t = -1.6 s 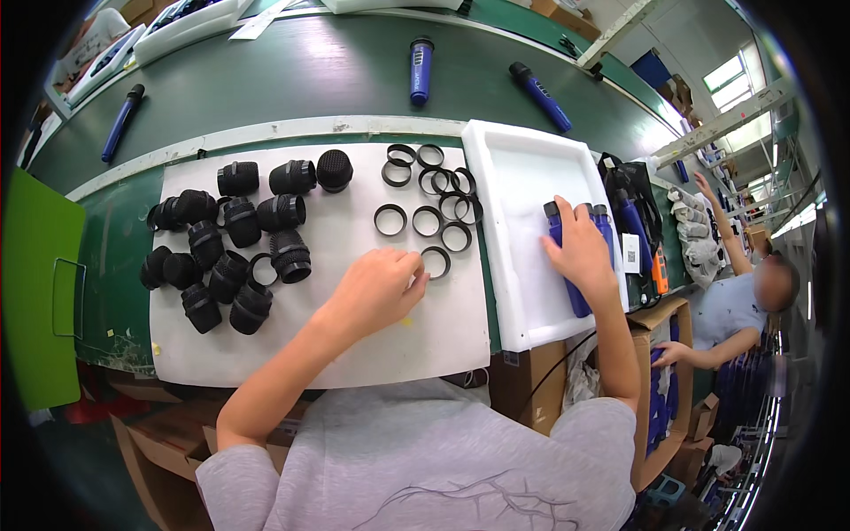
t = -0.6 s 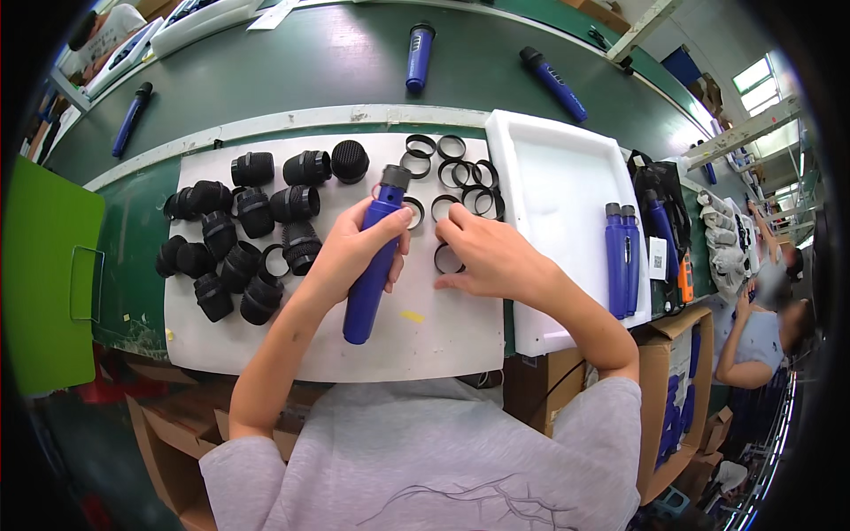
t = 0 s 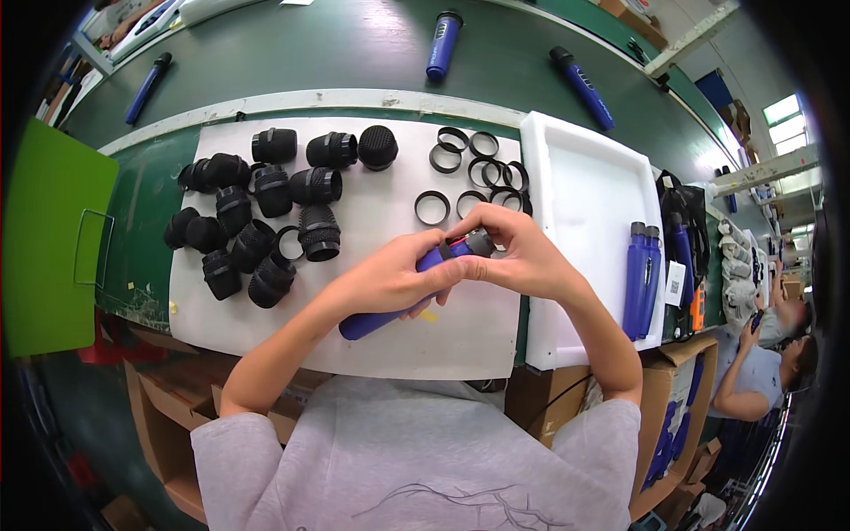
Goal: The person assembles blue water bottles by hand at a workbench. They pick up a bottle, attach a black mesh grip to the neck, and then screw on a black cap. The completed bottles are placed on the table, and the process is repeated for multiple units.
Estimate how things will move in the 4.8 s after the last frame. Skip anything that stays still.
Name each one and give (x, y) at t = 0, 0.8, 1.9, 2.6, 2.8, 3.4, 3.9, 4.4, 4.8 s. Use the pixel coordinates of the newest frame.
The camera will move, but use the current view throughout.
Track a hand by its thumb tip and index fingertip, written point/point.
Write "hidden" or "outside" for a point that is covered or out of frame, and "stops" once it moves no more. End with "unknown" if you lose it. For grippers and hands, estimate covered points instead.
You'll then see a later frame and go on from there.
black plastic ring: (448, 251) (452, 255) (443, 239) (454, 257) (449, 257) (446, 262) (446, 263) (447, 266) (450, 271)
black mesh microphone head: (377, 146) (377, 146) (377, 144) (478, 240) (474, 241) (469, 246) (472, 247) (475, 250) (476, 257)
left hand: (467, 253)/(456, 264) (480, 283)/(452, 265) (471, 258)/(447, 262) (477, 288)/(460, 276) (476, 284)/(457, 273) (473, 289)/(447, 278) (473, 289)/(449, 282) (469, 295)/(452, 275) (469, 300)/(451, 279)
right hand: (454, 272)/(452, 240) (458, 243)/(457, 239) (379, 155)/(382, 113) (494, 254)/(476, 209) (489, 249)/(476, 212) (474, 244)/(476, 233) (496, 256)/(481, 216) (497, 259)/(484, 223) (488, 262)/(495, 241)

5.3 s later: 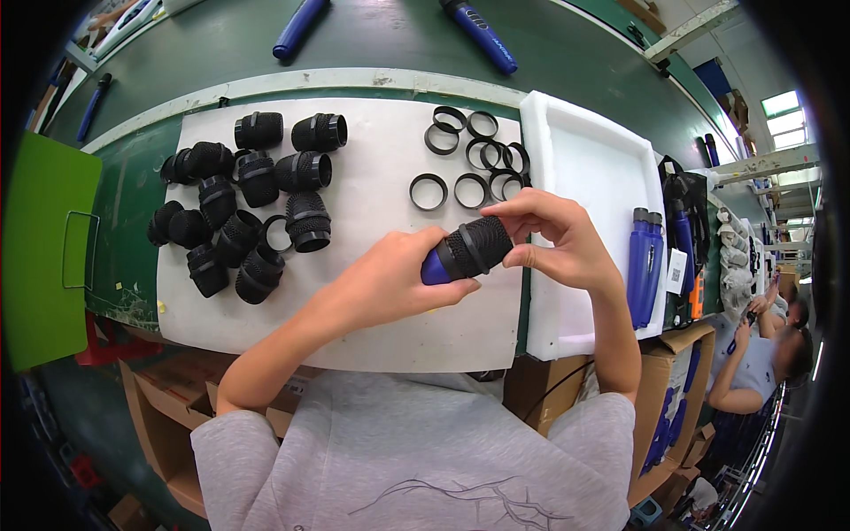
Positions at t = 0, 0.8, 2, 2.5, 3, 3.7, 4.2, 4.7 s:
blue microphone body: (416, 281) (417, 280) (417, 281) (419, 281) (420, 282) (420, 286) (402, 293) (402, 296)
left hand: (467, 290)/(447, 264) (463, 292)/(446, 263) (463, 292)/(444, 267) (457, 290)/(435, 262) (456, 288)/(431, 259) (456, 291)/(431, 261) (467, 299)/(451, 288) (469, 298)/(450, 294)
right hand: (501, 264)/(487, 210) (492, 254)/(491, 227) (491, 266)/(484, 214) (482, 265)/(477, 219) (480, 262)/(476, 223) (476, 239)/(476, 238) (488, 272)/(473, 219) (490, 279)/(476, 221)

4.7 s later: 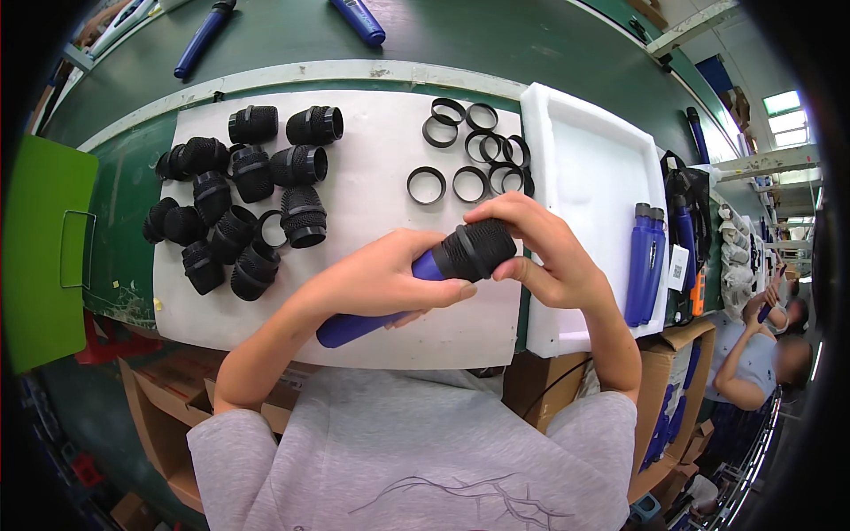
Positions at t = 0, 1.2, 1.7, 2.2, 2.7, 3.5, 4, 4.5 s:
blue microphone body: (398, 292) (404, 302) (399, 299) (402, 294) (398, 287) (412, 282) stops
left hand: (467, 294)/(448, 290) (476, 308)/(454, 308) (464, 304)/(438, 297) (460, 302)/(428, 292) (460, 293)/(434, 278) (461, 288)/(432, 270) (454, 286)/(429, 257) (454, 284)/(430, 256)
right hand: (489, 275)/(475, 215) (499, 287)/(479, 232) (485, 282)/(468, 227) (473, 283)/(468, 231) (479, 264)/(471, 217) (475, 260)/(469, 222) (470, 247)/(469, 242) (472, 244)/(465, 233)

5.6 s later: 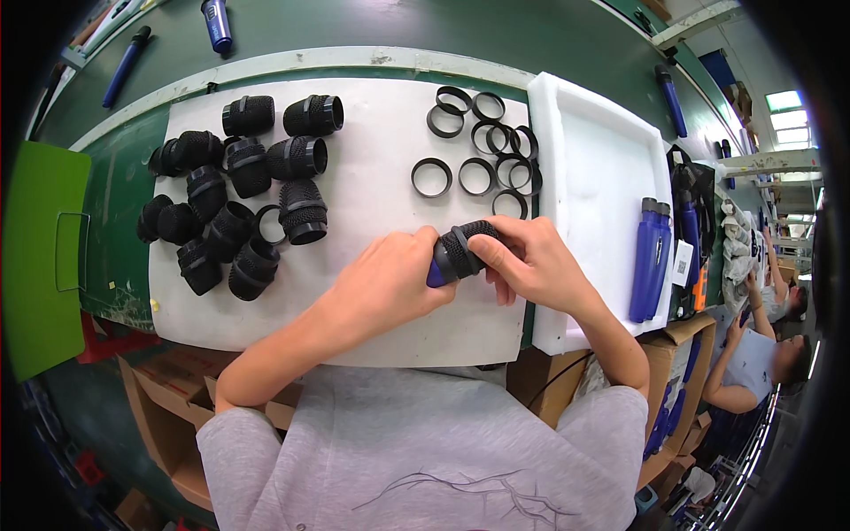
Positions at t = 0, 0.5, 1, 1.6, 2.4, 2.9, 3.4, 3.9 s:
blue microphone body: (421, 281) (420, 288) (418, 281) (419, 281) (442, 279) (445, 288) (431, 277) (434, 264)
black plastic ring: (445, 263) (451, 272) (447, 265) (446, 264) (468, 263) (504, 274) (496, 256) (485, 248)
black mesh microphone head: (469, 248) (479, 262) (477, 252) (472, 250) (491, 252) (538, 272) (528, 251) (516, 243)
left hand: (443, 285)/(424, 261) (467, 301)/(443, 275) (462, 297)/(439, 278) (462, 290)/(436, 274) (481, 296)/(461, 270) (476, 318)/(454, 306) (463, 305)/(452, 285) (477, 289)/(453, 278)
right hand: (470, 243)/(474, 256) (489, 247)/(476, 225) (492, 271)/(480, 224) (487, 246)/(485, 236) (500, 215)/(486, 234) (551, 246)/(530, 234) (543, 225)/(513, 218) (529, 212)/(517, 227)

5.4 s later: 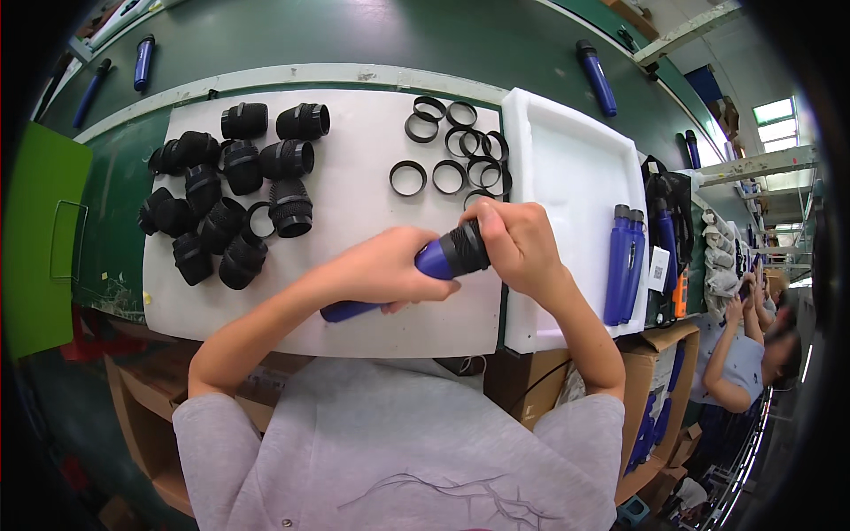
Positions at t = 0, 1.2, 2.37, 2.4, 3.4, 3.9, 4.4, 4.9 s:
blue microphone body: (402, 276) (392, 306) (405, 300) (407, 304) (402, 306) (418, 281) (412, 303) (410, 281)
black plastic ring: (452, 254) (451, 279) (463, 283) (465, 286) (461, 281) (460, 255) (462, 280) (460, 244)
black mesh microphone head: (477, 243) (480, 271) (497, 276) (500, 278) (484, 271) (479, 243) (486, 270) (490, 229)
left hand: (456, 297)/(432, 291) (462, 307)/(446, 314) (459, 313)/(448, 320) (457, 316)/(445, 324) (460, 331)/(436, 329) (465, 299)/(446, 283) (462, 321)/(442, 319) (466, 257)/(459, 264)
right hand: (481, 218)/(472, 231) (496, 244)/(466, 237) (493, 268)/(480, 239) (495, 268)/(480, 242) (502, 259)/(480, 245) (491, 223)/(477, 225) (496, 255)/(482, 245) (525, 198)/(478, 183)

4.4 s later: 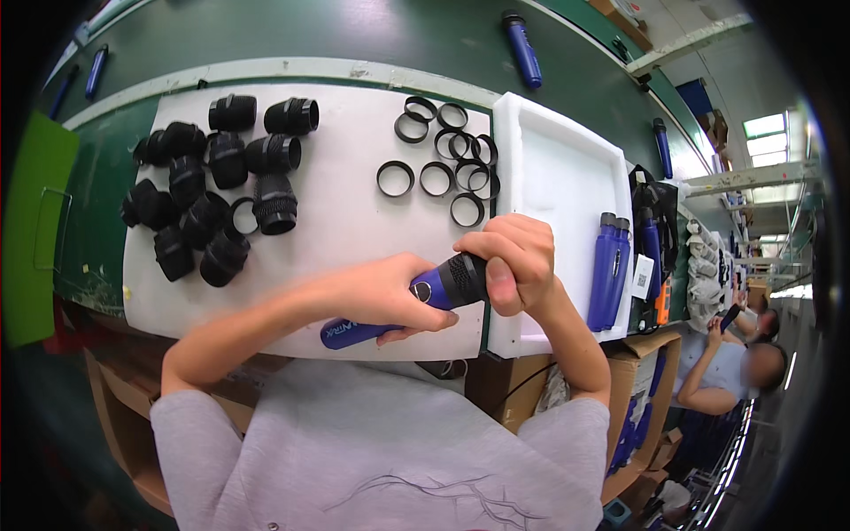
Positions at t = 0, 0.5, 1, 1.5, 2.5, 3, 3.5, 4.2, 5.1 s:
blue microphone body: (396, 305) (397, 283) (395, 221) (407, 214) (528, 40) (513, 47) stops
black plastic ring: (449, 284) (451, 247) (397, 144) (390, 138) (526, 20) (517, 24) stops
black mesh microphone head: (474, 275) (482, 234) (390, 109) (374, 108) (525, 14) (518, 17) stops
blue microphone body: (603, 272) (603, 272) (603, 272) (603, 272) (603, 272) (603, 272) (611, 270) (555, 241) (351, 225)
black plastic ring: (394, 178) (394, 178) (394, 178) (394, 178) (394, 178) (394, 178) (394, 178) (394, 178) (441, 138)
left hand: (447, 324)/(425, 322) (453, 260)/(444, 267) (361, 127)/(418, 155) (365, 127)/(402, 144) (424, 245)/(432, 237) (417, 240)/(432, 233) (423, 253)/(432, 244) (455, 260)/(452, 228) (426, 200)/(408, 203)
right hand: (482, 259)/(469, 248) (515, 202)/(467, 185) (403, 280)/(396, 260) (413, 272)/(411, 248) (515, 56)/(536, 64) (544, 115)/(561, 120) (602, 229)/(622, 225) (574, 177)/(578, 189) (436, 160)/(440, 131)

